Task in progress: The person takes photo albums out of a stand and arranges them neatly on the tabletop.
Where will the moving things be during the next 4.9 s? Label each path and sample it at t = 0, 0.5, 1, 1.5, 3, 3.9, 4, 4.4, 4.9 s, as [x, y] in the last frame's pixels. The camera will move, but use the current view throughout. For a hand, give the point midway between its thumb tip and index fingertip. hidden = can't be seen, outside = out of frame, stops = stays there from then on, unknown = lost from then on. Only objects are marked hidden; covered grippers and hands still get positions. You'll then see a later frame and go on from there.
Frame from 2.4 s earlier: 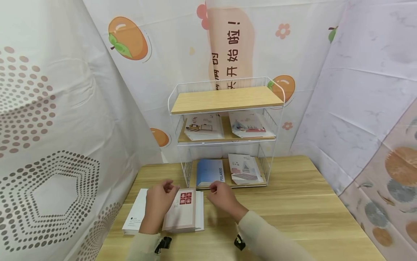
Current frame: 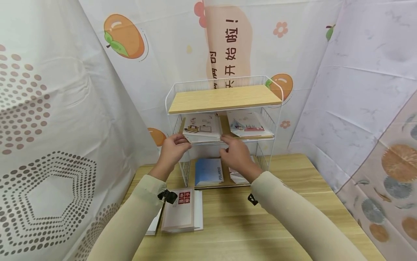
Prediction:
white photo album with yellow furniture drawing: [202, 126] [204, 130] [206, 135] [208, 140] [208, 158] [210, 176] [210, 178] [211, 187] [213, 194]
left hand: [186, 140] [184, 139] [187, 145] [189, 153] [191, 177] [192, 195] [193, 197] [194, 206] [196, 212]
right hand: [220, 143] [219, 141] [223, 144] [223, 150] [221, 172] [222, 191] [222, 193] [224, 202] [225, 208]

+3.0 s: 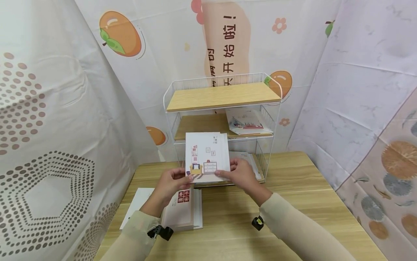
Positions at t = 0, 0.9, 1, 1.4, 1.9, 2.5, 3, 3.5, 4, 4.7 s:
white photo album with yellow furniture drawing: [207, 157] [208, 175] [209, 177] [210, 186] [212, 193] [214, 201] [213, 204] stops
left hand: [189, 176] [191, 194] [192, 196] [192, 204] [195, 211] [198, 217] [197, 220] stops
right hand: [219, 171] [221, 190] [221, 192] [223, 200] [224, 206] [226, 215] [226, 218] stops

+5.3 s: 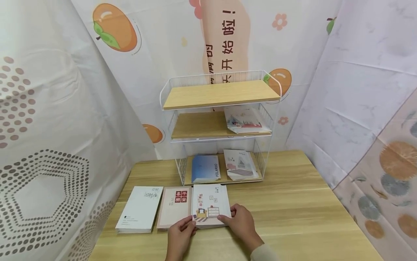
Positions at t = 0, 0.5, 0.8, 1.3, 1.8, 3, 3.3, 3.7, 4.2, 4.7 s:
left hand: [192, 222] [190, 217] [196, 199] [211, 166] [222, 131] [222, 127] stops
right hand: [222, 217] [227, 209] [236, 189] [260, 147] [265, 128] stops

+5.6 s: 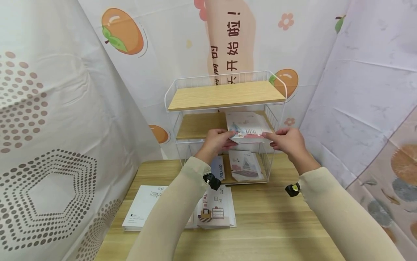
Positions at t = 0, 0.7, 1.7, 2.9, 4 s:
white photo album with blue tent and pink drawing: [248, 126] [246, 130] [247, 141] [248, 157] [248, 179]
left hand: [233, 133] [231, 141] [232, 156] [231, 175] [233, 196]
right hand: [270, 134] [266, 141] [267, 152] [267, 171] [267, 195]

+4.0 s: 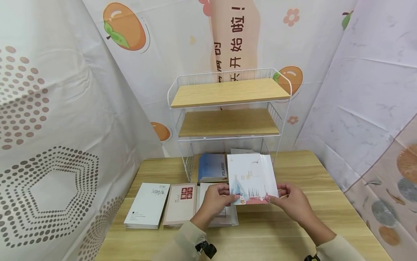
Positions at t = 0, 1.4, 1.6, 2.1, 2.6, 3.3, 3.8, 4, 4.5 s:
white photo album with blue tent and pink drawing: [251, 178] [254, 198] stops
left hand: [236, 195] [237, 214] stops
right hand: [271, 194] [271, 213] stops

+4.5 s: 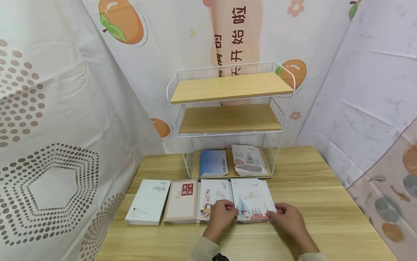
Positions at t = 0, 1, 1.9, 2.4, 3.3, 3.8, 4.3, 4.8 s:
left hand: [236, 212] [217, 196] [203, 173] [203, 169] stops
right hand: [271, 212] [249, 196] [227, 177] [222, 174] [219, 174] [220, 174] [224, 172] [225, 170]

